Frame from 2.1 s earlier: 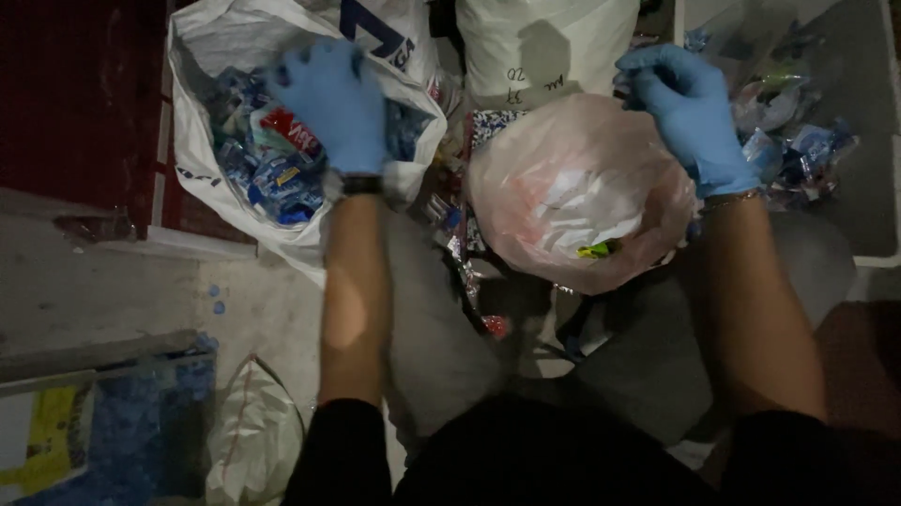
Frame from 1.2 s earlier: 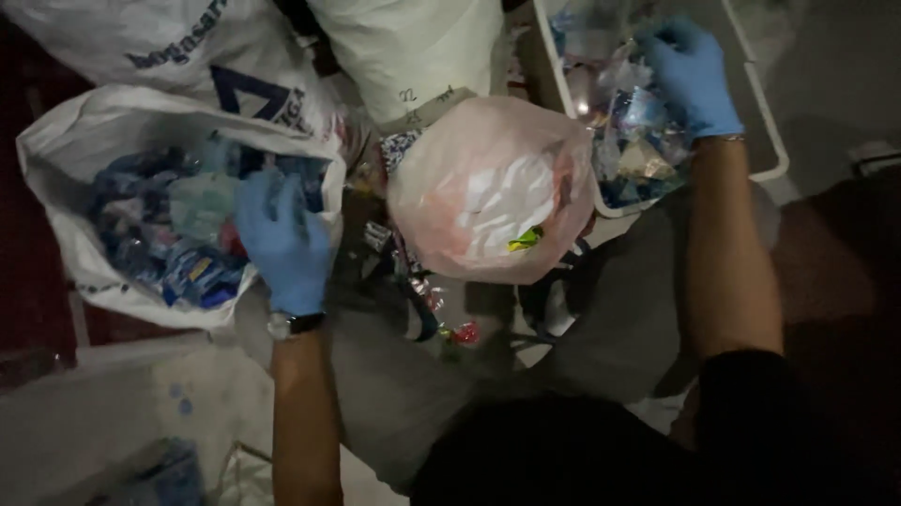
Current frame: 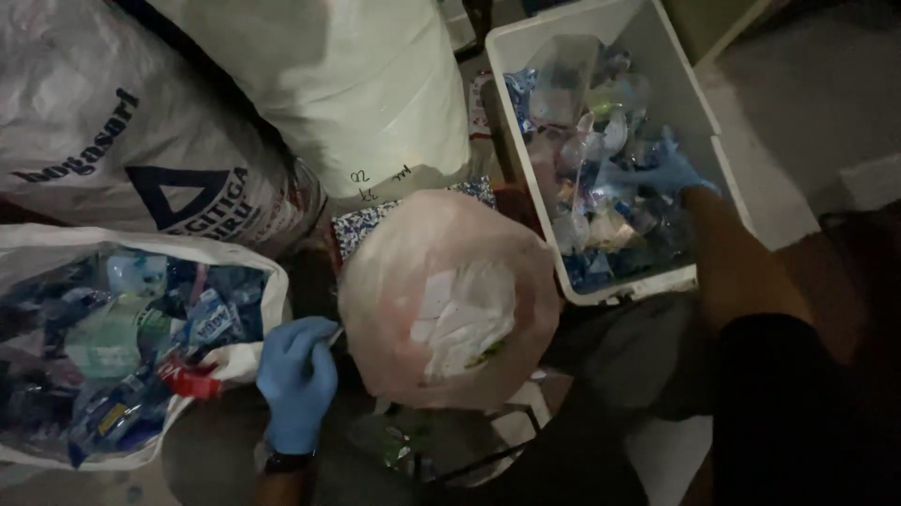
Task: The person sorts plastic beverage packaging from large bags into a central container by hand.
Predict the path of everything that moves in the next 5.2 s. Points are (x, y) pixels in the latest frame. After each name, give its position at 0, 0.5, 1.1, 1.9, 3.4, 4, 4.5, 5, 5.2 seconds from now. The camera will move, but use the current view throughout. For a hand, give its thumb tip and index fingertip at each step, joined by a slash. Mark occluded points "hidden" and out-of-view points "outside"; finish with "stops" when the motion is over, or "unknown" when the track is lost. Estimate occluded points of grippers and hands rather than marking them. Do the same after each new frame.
bunch of mixed plastic bottle labels: hidden hidden (620, 193) (598, 173) (708, 91) (730, 91) (667, 136) (675, 139) (699, 130)
left hand: (312, 338)/(332, 328) (326, 328)/(346, 316) (332, 334)/(351, 328) (344, 336)/(358, 324) (336, 347)/(357, 336) (323, 353)/(344, 347) (327, 348)/(349, 342) stops
right hand: (621, 178)/(669, 131) (593, 168)/(630, 136) (623, 216)/(619, 204) (602, 177)/(620, 164) (709, 116)/(702, 107) (722, 121)/(731, 97) (672, 132)/(687, 128) (685, 126)/(697, 137) (733, 127)/(716, 136)

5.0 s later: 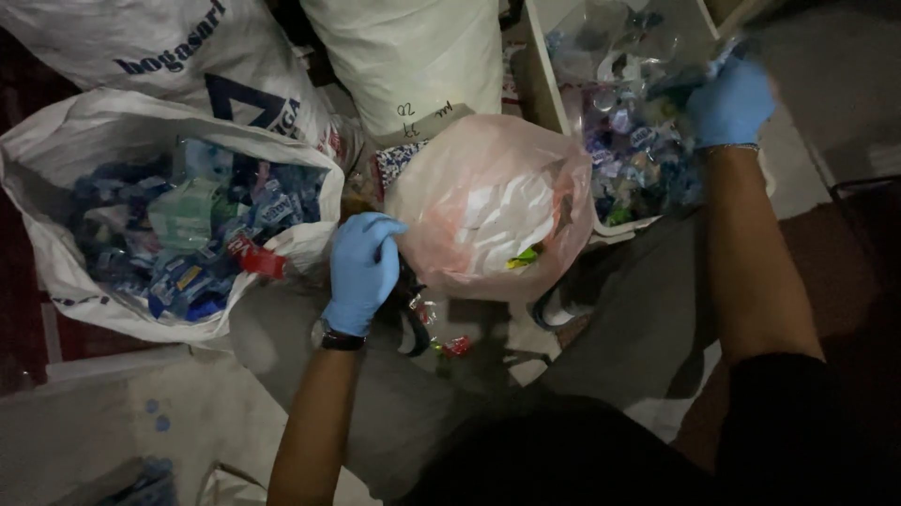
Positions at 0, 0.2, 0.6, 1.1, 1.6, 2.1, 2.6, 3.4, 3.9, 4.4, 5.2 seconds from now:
bunch of mixed plastic bottle labels: (700, 84) (724, 68) (688, 53) (497, 192) (508, 194) (517, 189) (515, 192) (505, 190) (505, 192) (514, 187) (507, 194)
pale blue and pink label: hidden hidden hidden (513, 168) (511, 179) (519, 180) (515, 188) (509, 188) (511, 184) (515, 156) (458, 159)
clear and yellow label: hidden hidden hidden (474, 226) (478, 220) (483, 215) (481, 208) (473, 216) (475, 211) (486, 206) (487, 209)
left hand: (382, 237)/(401, 228) (380, 236)/(402, 230) (382, 236)/(402, 230) (399, 232)/(412, 223) (424, 216)/(429, 199) (442, 192)/(430, 153) (182, 187)/(133, 163) (441, 197)/(442, 182) (432, 199)/(435, 180) (428, 193)/(431, 172) (443, 156)/(437, 150)
right hand: (710, 71)/(720, 82) (756, 64)/(740, 74) (685, 71)/(693, 78) (520, 181)/(521, 177) (532, 137)/(539, 156) (552, 124)/(552, 133) (554, 121)/(559, 134) (518, 158)/(528, 141) (520, 168)/(522, 150) (543, 142)/(546, 136) (506, 178)/(511, 171)

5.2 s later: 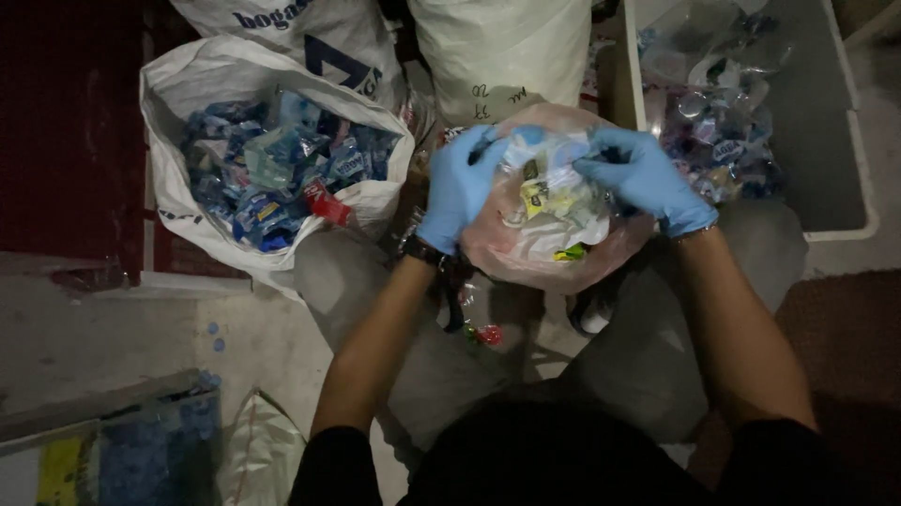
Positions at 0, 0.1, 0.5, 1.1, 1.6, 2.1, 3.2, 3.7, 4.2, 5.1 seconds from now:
pale blue and pink label: (524, 145) (493, 147) (293, 120) (303, 156) (303, 156) hidden hidden hidden hidden hidden
white and blue label: (567, 164) (569, 161) (576, 149) (539, 159) (425, 141) (232, 178) stops
clear and yellow label: (543, 197) (541, 201) (541, 193) (539, 206) (542, 189) (546, 189) (392, 79) (317, 122) (271, 149) (269, 156)
left hand: (510, 139)/(505, 133) (479, 135)/(475, 130) (284, 140)/(267, 116) (537, 164)/(523, 128) (407, 142)/(415, 114) (335, 142)/(325, 100) (368, 125)/(370, 103) (302, 185)/(285, 169) (285, 174)/(273, 183) (495, 182)/(507, 166)
right hand: (568, 169)/(574, 163) (578, 162)/(582, 159) (586, 139)/(587, 136) (547, 157)/(559, 148) (601, 116)/(597, 111) (602, 144)/(610, 140) (612, 127)/(604, 126) (607, 130)/(597, 133) (601, 151)/(600, 143) (553, 156)/(571, 148)

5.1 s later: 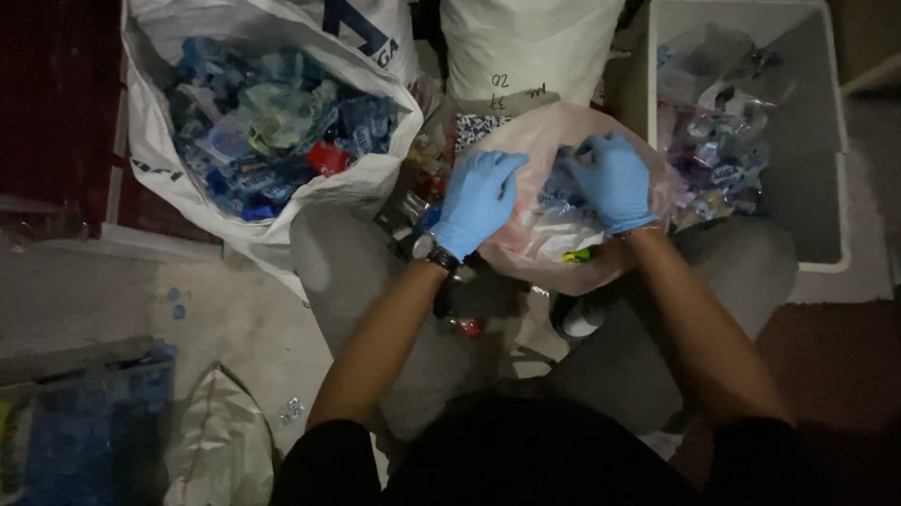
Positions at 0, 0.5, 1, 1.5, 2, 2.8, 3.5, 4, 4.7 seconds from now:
bunch of mixed plastic bottle labels: (566, 190) (570, 183) (544, 185) (559, 199) (548, 197) (545, 174) (551, 152) (547, 162) hidden
left hand: (512, 176)/(527, 161) (539, 161)/(533, 115) (542, 159)/(527, 139) (294, 96)/(273, 53) (456, 135)/(473, 104) (527, 168)/(537, 146) (542, 174)/(556, 159) (525, 170)/(544, 155) (398, 101)/(417, 68)
right hand: (569, 157)/(587, 151) (578, 144)/(576, 142) (545, 156)/(538, 148) (557, 195)/(557, 174) (556, 192)/(553, 186) (550, 147)/(547, 141) (556, 147)/(554, 136) (538, 157)/(544, 147) (574, 141)/(559, 136)

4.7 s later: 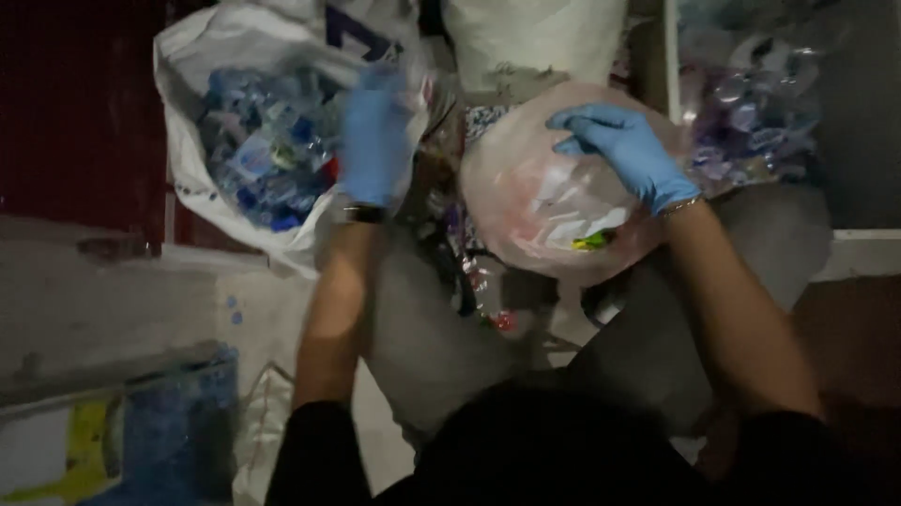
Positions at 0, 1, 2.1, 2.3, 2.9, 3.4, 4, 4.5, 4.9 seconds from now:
clear plastic film: hidden hidden hidden hidden hidden (687, 70) (537, 115) (490, 99) (485, 113)
blue Aqua bottle labels: hidden hidden hidden (741, 108) (839, 71) (711, 82) (557, 151) (506, 151) (509, 126)
left hand: (397, 108)/(410, 74) (451, 134)/(464, 119) (499, 157)/(501, 157) (493, 163)/(506, 157) (496, 160)/(506, 160) (517, 154)/(527, 111) (546, 168)/(532, 106) (470, 121)/(471, 116) (472, 134)/(471, 129)
right hand: (568, 126)/(554, 122) (791, 63)/(783, 71) (707, 149)/(706, 153) (736, 117)/(735, 128) (875, 36)/(855, 53) (755, 34)/(751, 34) (565, 85)/(555, 90) (566, 86)/(554, 92) (487, 153)/(506, 104)

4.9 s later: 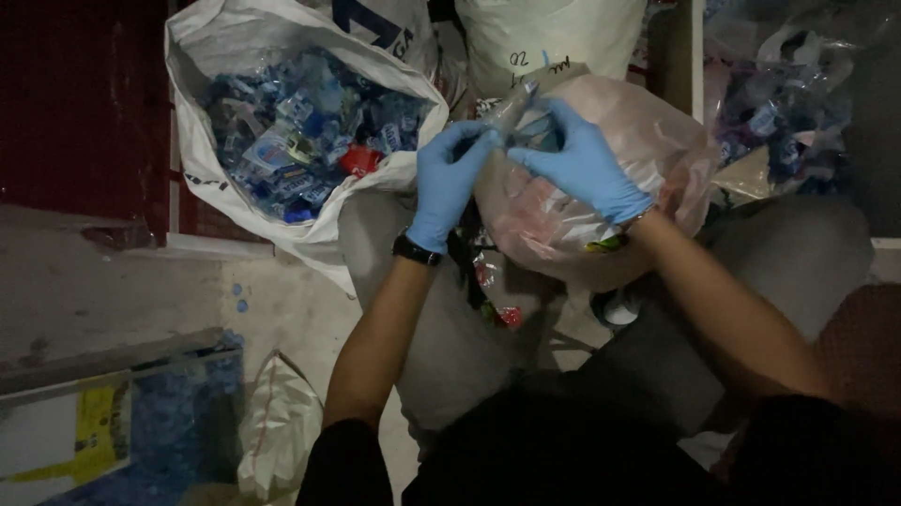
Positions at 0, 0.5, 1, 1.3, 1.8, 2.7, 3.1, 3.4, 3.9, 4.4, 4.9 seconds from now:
clear plastic film: (507, 112) (448, 121) (294, 88) (248, 116) (248, 116) hidden hidden hidden hidden hidden hidden
blue Aqua bottle labels: (531, 126) (546, 132) (550, 122) (583, 89) (566, 124) (584, 99) (528, 116) (564, 144) (560, 129) (541, 144) (559, 123)
left hand: (491, 134)/(490, 128) (422, 139)/(423, 130) (306, 119)/(298, 72) (506, 132)/(504, 95) (543, 113)/(541, 97) (525, 104)/(529, 95) (515, 99)/(524, 103) (543, 106)/(550, 97) (556, 122)/(554, 95) (529, 122)/(541, 110) (547, 120)/(556, 91)
right hand: (507, 155)/(528, 102) (566, 114)/(568, 120) (563, 111)/(562, 110) (579, 96)/(583, 108) (567, 133)/(570, 130) (617, 109)/(616, 101) (626, 83)/(627, 96) (565, 118)/(556, 112) (575, 107)/(589, 131) (559, 97)/(526, 108) (568, 112)/(566, 88)

